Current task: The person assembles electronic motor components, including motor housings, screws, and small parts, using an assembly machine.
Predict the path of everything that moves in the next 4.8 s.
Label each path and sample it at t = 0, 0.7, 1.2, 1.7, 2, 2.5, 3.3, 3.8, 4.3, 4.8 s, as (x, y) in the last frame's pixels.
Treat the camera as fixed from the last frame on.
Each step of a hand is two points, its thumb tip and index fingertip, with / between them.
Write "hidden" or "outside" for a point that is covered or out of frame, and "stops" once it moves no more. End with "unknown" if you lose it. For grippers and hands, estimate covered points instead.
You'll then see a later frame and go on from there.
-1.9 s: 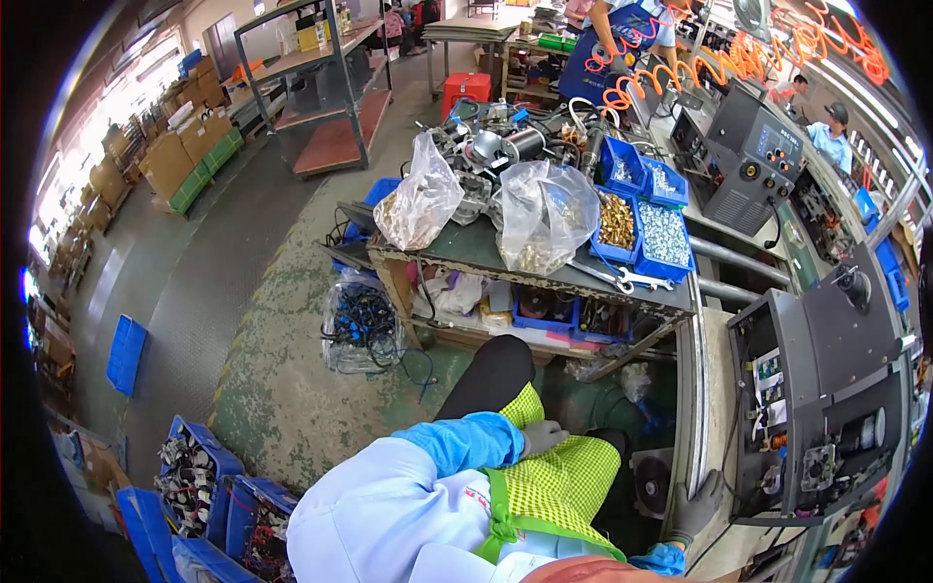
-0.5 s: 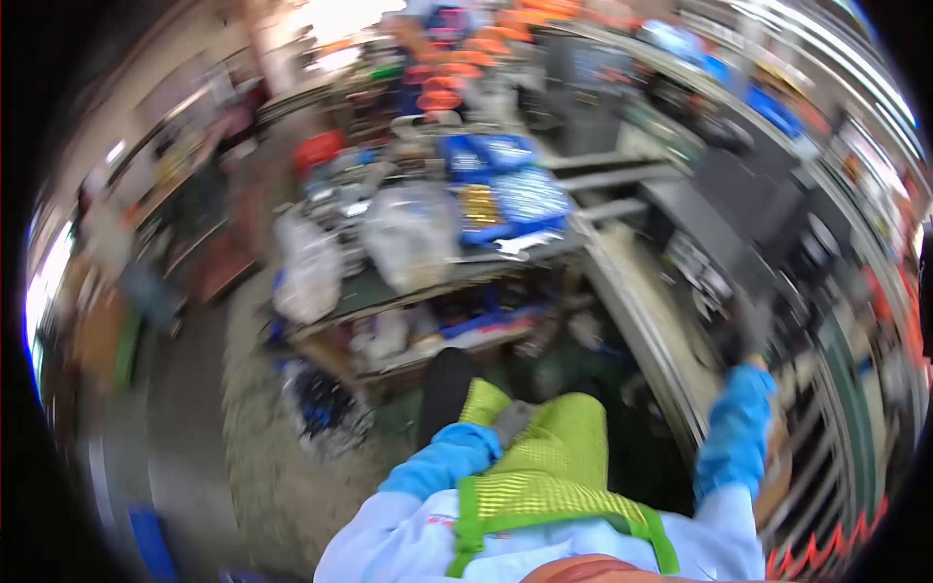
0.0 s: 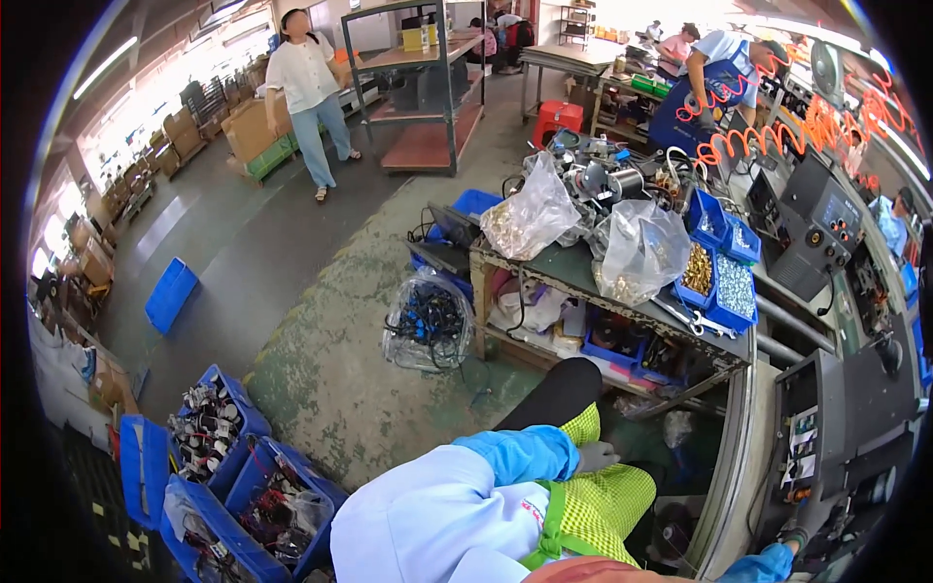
left hand: (618, 459)/(609, 456) (618, 464)/(610, 460) (616, 466)/(609, 461) (604, 459)/(595, 461) (607, 463)/(598, 465) (602, 461)/(593, 463) (601, 470)/(594, 466) (610, 464)/(601, 466) stops
right hand: (827, 483)/(847, 486) (827, 479)/(842, 489) (828, 477)/(836, 487) (819, 471)/(813, 467) (817, 478)/(819, 485) (822, 473)/(835, 492) (825, 484)/(841, 490) (727, 547)/(727, 553) (723, 560)/(723, 561) (724, 560)/(724, 562)

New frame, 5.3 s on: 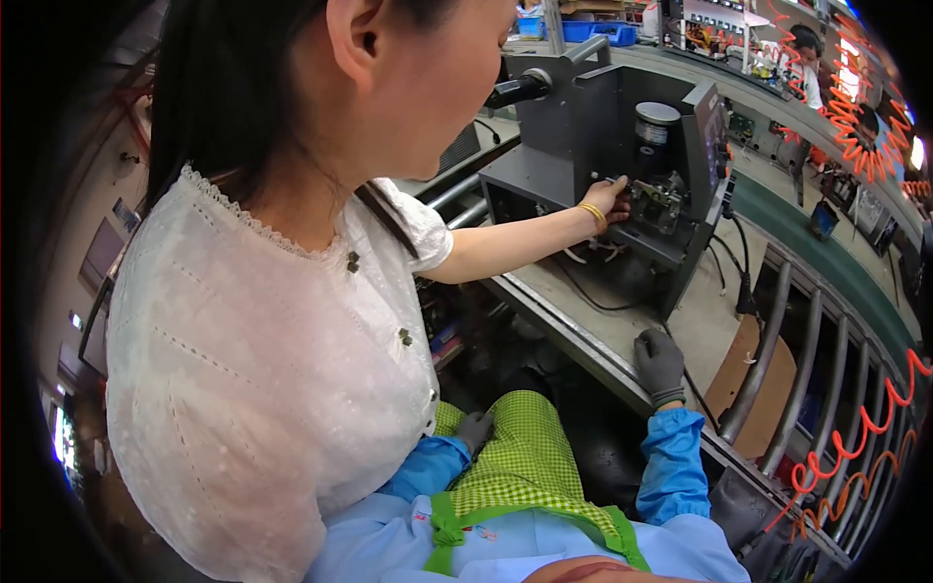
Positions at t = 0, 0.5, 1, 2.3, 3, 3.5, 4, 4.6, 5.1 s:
right hand: (640, 341)/(643, 339) (642, 340)/(645, 339) (641, 340)/(644, 339) (599, 243)/(622, 215) (609, 177)/(607, 171) (623, 211)/(619, 198) (629, 340)/(634, 337) stops

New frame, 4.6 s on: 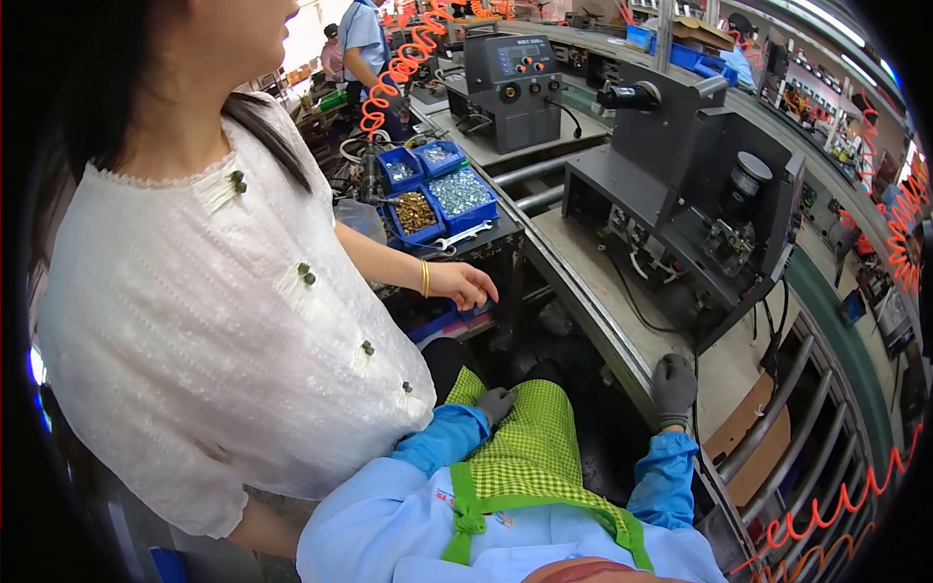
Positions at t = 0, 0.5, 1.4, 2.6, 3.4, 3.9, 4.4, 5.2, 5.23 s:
large clear plastic bag of brass parts: (362, 222) (362, 222) (362, 222) (335, 246) (352, 257) stops
small clear plastic bag of metal parts: hidden hidden (266, 292) (266, 292) (266, 292) (264, 319) (260, 303) stops
left hand: (514, 394)/(507, 397) (517, 394)/(509, 396) (519, 394)/(511, 394) (327, 223)/(320, 223) (326, 242)/(312, 238) (308, 302)/(285, 295) (433, 327)/(427, 309) (509, 385)/(511, 383) (509, 385)/(511, 383)

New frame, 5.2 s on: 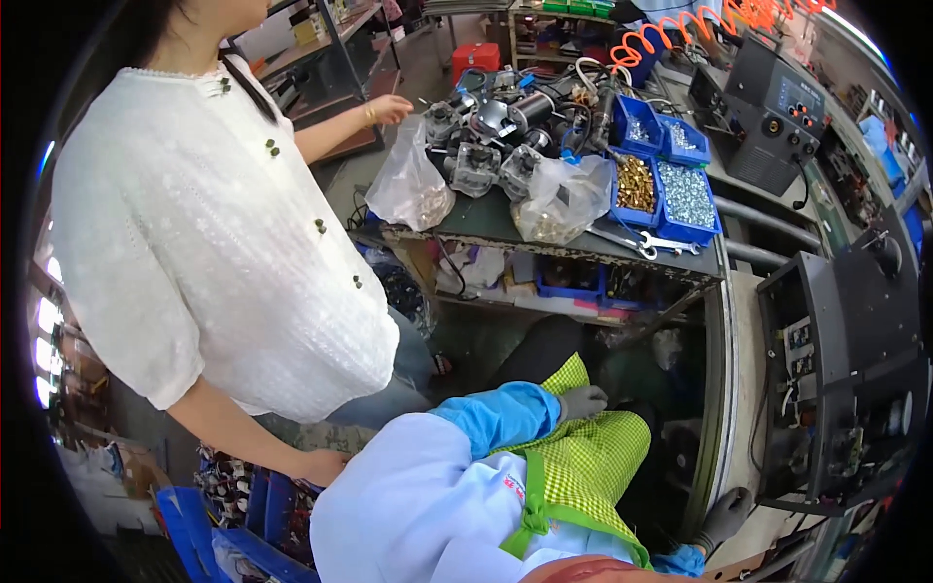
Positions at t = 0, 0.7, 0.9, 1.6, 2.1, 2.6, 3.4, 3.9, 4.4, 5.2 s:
left hand: (606, 405)/(606, 401) (605, 408)/(605, 404) (605, 409)/(604, 404) (604, 411)/(603, 407) (604, 413)/(603, 409) (602, 413)/(601, 408) (599, 416)/(598, 409) (579, 404)/(579, 401) (584, 404)/(582, 403) (592, 413)/(588, 410)
right hand: (738, 493)/(741, 491) (737, 492)/(739, 491) (737, 492)/(738, 492) (738, 492)/(740, 491) (737, 494)/(743, 491) (739, 491)/(743, 490) (735, 489)/(742, 488) (726, 476)/(730, 474) (728, 484)/(730, 485) (733, 488)/(735, 488)

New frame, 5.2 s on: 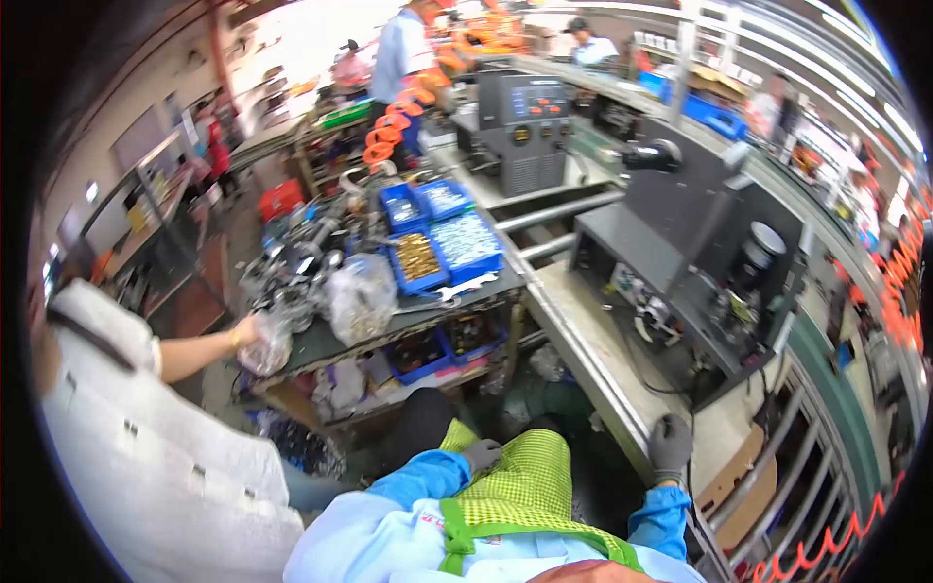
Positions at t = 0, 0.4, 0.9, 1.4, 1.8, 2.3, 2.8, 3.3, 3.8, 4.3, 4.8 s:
right hand: (664, 422)/(666, 421) (664, 430)/(666, 426) (658, 423)/(662, 420) (666, 424)/(668, 421) (666, 419)/(669, 416) (669, 420)/(671, 418) (673, 421)/(676, 418) (673, 422)/(675, 420) (674, 423)/(676, 420) (659, 418)/(663, 417) (701, 351)/(718, 340)

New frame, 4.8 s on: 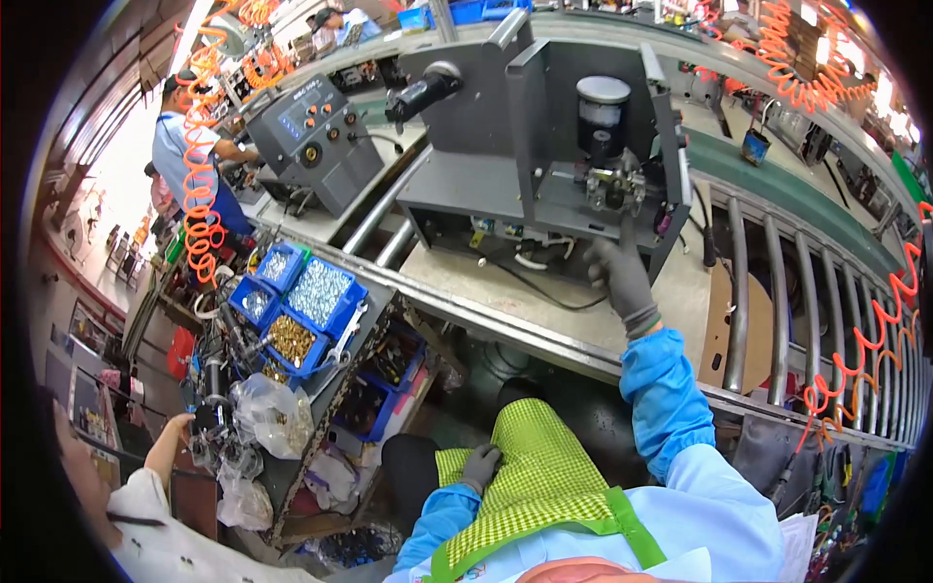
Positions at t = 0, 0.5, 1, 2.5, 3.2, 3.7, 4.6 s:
left hand: (498, 450)/(497, 447) (499, 452)/(497, 447) (502, 446)/(500, 443) (509, 437)/(504, 434) stops
right hand: (601, 246)/(613, 220) (530, 212)/(564, 180) (576, 204)/(562, 214) (596, 320)/(597, 313) stops

